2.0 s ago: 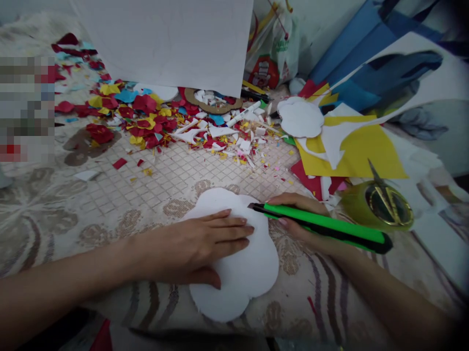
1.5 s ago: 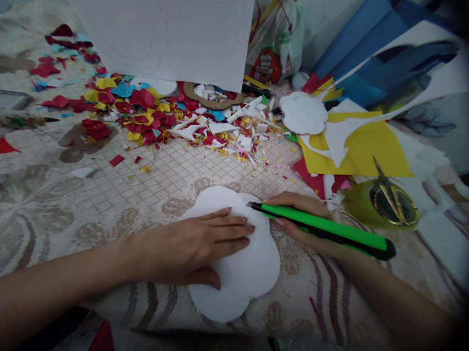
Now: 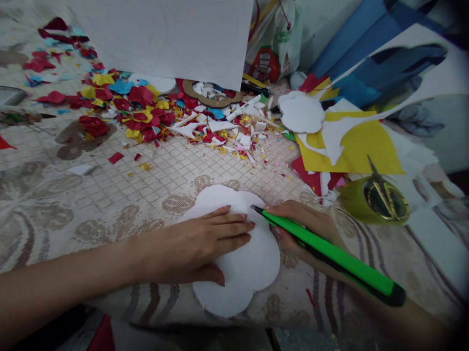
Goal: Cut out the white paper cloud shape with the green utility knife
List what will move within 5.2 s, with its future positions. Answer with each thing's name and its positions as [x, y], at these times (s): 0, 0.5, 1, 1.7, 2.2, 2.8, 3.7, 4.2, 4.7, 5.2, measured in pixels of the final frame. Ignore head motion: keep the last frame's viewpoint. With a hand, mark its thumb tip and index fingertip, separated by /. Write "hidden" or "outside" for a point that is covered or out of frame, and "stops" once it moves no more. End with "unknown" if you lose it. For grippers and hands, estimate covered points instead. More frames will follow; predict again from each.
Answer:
green utility knife: [328, 253] [334, 260] [337, 274] [339, 304] [341, 311] [353, 294] stops
left hand: [225, 282]/[252, 243] [229, 285]/[254, 243] [232, 288]/[253, 241] stops
right hand: [278, 225]/[266, 217] [281, 231]/[268, 219] [281, 235]/[270, 222] [280, 249]/[274, 233] [281, 251]/[277, 232] [295, 257]/[289, 238] [293, 258]/[282, 241] stops

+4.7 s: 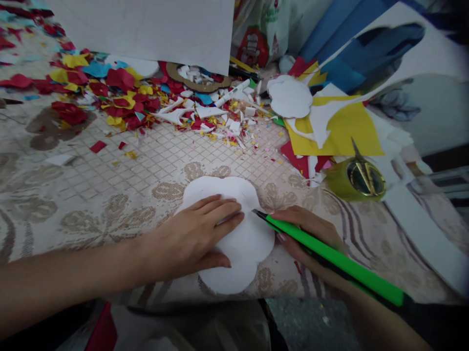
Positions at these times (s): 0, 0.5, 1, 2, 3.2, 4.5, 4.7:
green utility knife: [331, 257] [332, 260] [333, 258] [316, 213] [326, 236] [335, 225] [338, 232]
large white paper cloud shape: [226, 233] [225, 233] [226, 233] [224, 226] [224, 230] [238, 244] [238, 245]
left hand: [229, 260]/[245, 220] [227, 262]/[243, 220] [228, 265]/[244, 220] [228, 266]/[240, 222] [222, 270]/[240, 229] [233, 268]/[252, 240] [235, 270]/[252, 241]
right hand: [282, 234]/[269, 219] [281, 234]/[269, 219] [281, 235]/[270, 221] [274, 208]/[258, 200] [280, 219]/[267, 207] [288, 218]/[273, 206] [288, 221]/[276, 209]

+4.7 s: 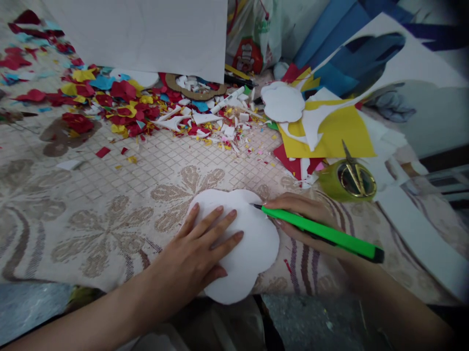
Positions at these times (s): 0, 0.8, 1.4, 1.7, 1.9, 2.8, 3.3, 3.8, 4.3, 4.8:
green utility knife: [320, 230] [324, 248] [322, 250] [321, 263] [317, 268] [341, 273] [335, 258] [338, 257] [329, 226] [319, 215]
left hand: [227, 267]/[244, 240] [230, 263]/[244, 240] [237, 265]/[247, 238] [239, 267]/[248, 237] [237, 262]/[248, 237] [235, 261]/[247, 237] [236, 262]/[246, 237] [235, 261]/[246, 237] [245, 278]/[249, 244] [233, 292]/[250, 251]
right hand: [276, 220]/[264, 209] [281, 228]/[270, 214] [279, 226]/[269, 210] [277, 233]/[271, 216] [275, 234]/[272, 218] [292, 245]/[288, 228] [290, 239]/[278, 225] [293, 240]/[281, 227] [287, 225]/[270, 213] [280, 219]/[264, 209]

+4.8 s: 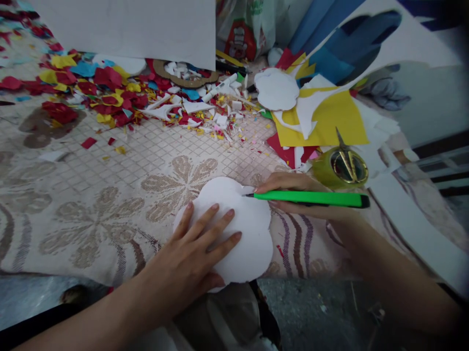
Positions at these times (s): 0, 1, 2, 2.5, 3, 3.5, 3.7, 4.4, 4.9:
green utility knife: [309, 199] [319, 228] [305, 207] [307, 216] [314, 225] [310, 221] [304, 208] [308, 212] [309, 224]
large white paper cloud shape: [224, 231] [224, 232] [232, 231] stops
left hand: [226, 278]/[242, 238] [224, 271]/[243, 238] [216, 268]/[239, 231] [218, 268]/[239, 231] [218, 270]/[239, 231] [229, 271]/[239, 231] [239, 296]/[250, 245] [221, 286]/[242, 229] [225, 286]/[242, 230]
right hand: [272, 205]/[255, 196] [278, 214]/[265, 202] [266, 202]/[254, 189] [270, 206]/[259, 193] [275, 212]/[265, 197] [270, 209]/[260, 195] [266, 202]/[253, 190] [269, 203]/[257, 192] [269, 211]/[258, 196]

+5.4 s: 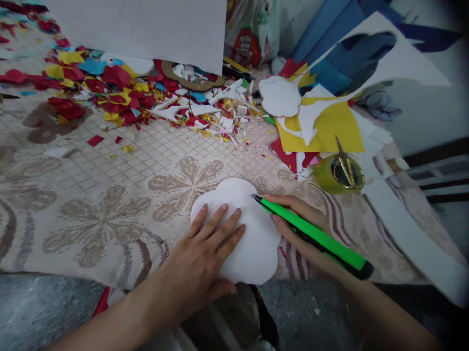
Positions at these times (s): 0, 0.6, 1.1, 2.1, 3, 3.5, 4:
green utility knife: [313, 234] [321, 248] [327, 232] [331, 223] [320, 200] [320, 198] [314, 200]
large white paper cloud shape: [235, 231] [236, 231] [235, 231] [234, 231] [232, 221] [232, 220] [232, 225]
left hand: [230, 283]/[247, 231] [231, 282]/[247, 231] [227, 280]/[246, 230] [225, 278]/[248, 230] [252, 300]/[250, 242] [236, 276]/[246, 251] [227, 292]/[228, 279]
right hand: [274, 217]/[265, 201] [278, 225]/[269, 208] [288, 221]/[276, 207] [292, 218]/[279, 206] [286, 187]/[282, 172] [293, 183]/[286, 172] [288, 186]/[277, 176]

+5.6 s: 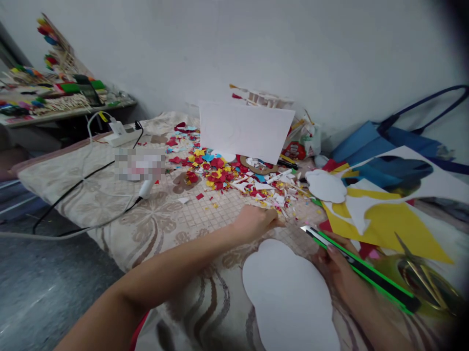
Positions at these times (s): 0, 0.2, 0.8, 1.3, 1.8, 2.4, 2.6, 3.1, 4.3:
green utility knife: [359, 267] [359, 268] [369, 275] [377, 289] [376, 295] [376, 299] [378, 302] [375, 298] [364, 302]
left hand: [279, 229]/[277, 218] [278, 228]/[276, 218] [278, 235]/[280, 230] [289, 278]/[299, 248] stops
right hand: [325, 244]/[324, 235] [324, 245]/[323, 234] [331, 261]/[327, 247] [329, 271]/[324, 262] [324, 274]/[318, 263] [324, 277]/[316, 265] [325, 280]/[317, 270] [324, 273]/[318, 262] [320, 278]/[310, 265]

